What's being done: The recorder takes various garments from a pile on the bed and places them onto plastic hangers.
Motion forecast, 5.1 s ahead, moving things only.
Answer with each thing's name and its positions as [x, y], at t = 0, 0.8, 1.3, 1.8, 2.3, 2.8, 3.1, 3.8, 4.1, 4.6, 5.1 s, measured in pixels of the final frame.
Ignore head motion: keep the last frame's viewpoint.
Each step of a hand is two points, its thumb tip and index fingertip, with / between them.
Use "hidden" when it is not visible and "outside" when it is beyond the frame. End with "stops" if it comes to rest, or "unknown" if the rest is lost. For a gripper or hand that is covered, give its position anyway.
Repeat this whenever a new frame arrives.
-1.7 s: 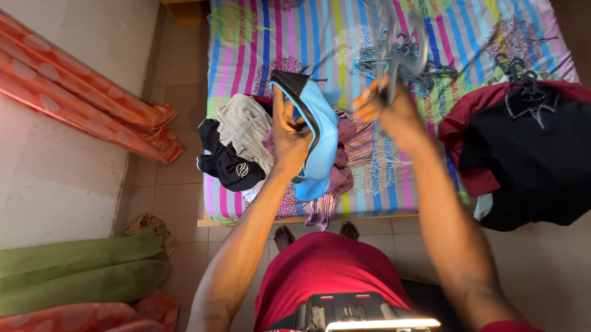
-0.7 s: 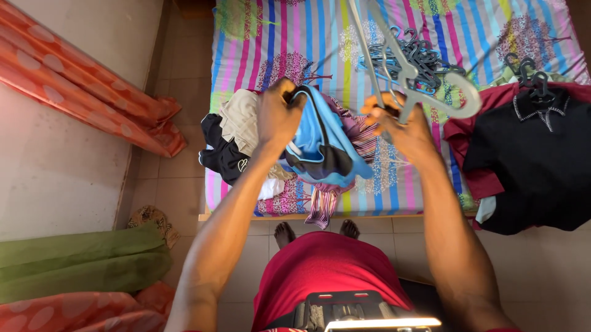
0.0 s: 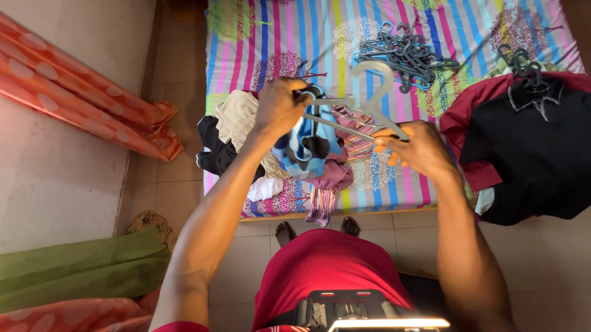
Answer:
blue and black striped T-shirt: [309, 143] [310, 142] [302, 131] [298, 136] [301, 134] [303, 133] [301, 133] [310, 142] [316, 132] [322, 122] [345, 122]
gray plastic hanger: [356, 113] [327, 109] [315, 65] [315, 80] [296, 87] [295, 81] [292, 81] [318, 84] [304, 82] [283, 65] [311, 66]
left hand: [310, 96]/[306, 90] [313, 101]/[315, 88] [294, 71]/[292, 59] [305, 78]/[307, 68] [289, 90]/[284, 77] [287, 85]/[281, 69] [284, 84]/[277, 69] [319, 96]/[311, 76] [313, 84]/[296, 69] [288, 67]/[270, 52] [316, 68]/[296, 42]
right hand: [381, 141]/[376, 137] [354, 147]/[341, 133] [328, 142]/[327, 137] [337, 113]/[341, 108] [381, 98]/[384, 91] [375, 116]/[376, 100] [372, 108]/[372, 102] [323, 114]/[335, 105] [369, 105]/[373, 99] [414, 76]/[416, 81] outside

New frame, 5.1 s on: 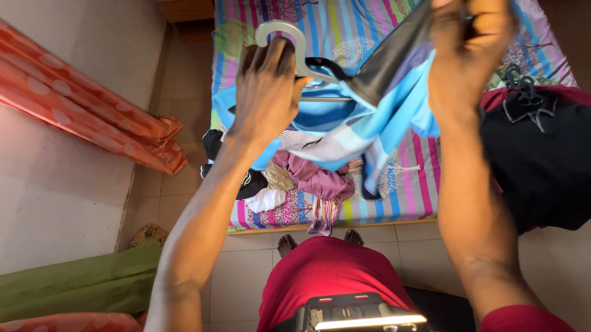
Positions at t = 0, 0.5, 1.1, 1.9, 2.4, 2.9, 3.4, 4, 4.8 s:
blue and black striped T-shirt: [337, 129] [346, 137] [329, 145] [350, 133] [339, 136] [339, 137] [336, 142] [329, 138] [322, 172]
gray plastic hanger: [303, 78] [293, 68] [315, 76] [385, 62] [345, 66] [342, 67] [350, 75] [339, 76] [329, 126]
left hand: [308, 80]/[289, 57] [304, 68]/[287, 50] [323, 80]/[305, 61] [264, 89]/[254, 95] [323, 71]/[297, 69] [322, 74]/[297, 64] [330, 80]/[313, 69] [318, 82]/[315, 75] [312, 138]/[294, 134]
right hand: outside/[444, 11] [435, 46]/[448, 51] [364, 94]/[376, 87] [423, 77]/[428, 77] [409, 83]/[410, 71] [406, 84]/[413, 68] [394, 85]/[402, 71] [412, 89]/[423, 76] [355, 136]/[364, 131]

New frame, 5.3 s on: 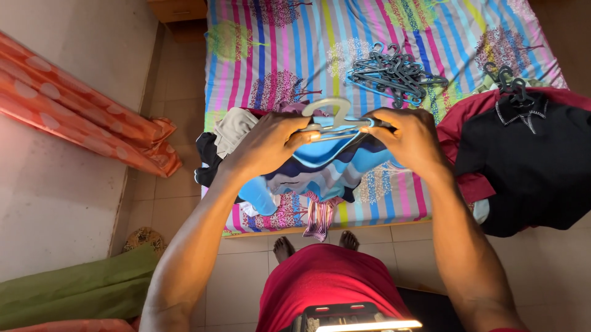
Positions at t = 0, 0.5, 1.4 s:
blue and black striped T-shirt: [319, 171] [327, 151] [321, 118]
gray plastic hanger: [336, 125] [332, 96] [300, 20]
left hand: [319, 137]/[313, 131] [308, 105]/[307, 99] [276, 24]/[272, 1]
right hand: [364, 129]/[369, 118] [384, 114]/[387, 94] [414, 75]/[435, 80]

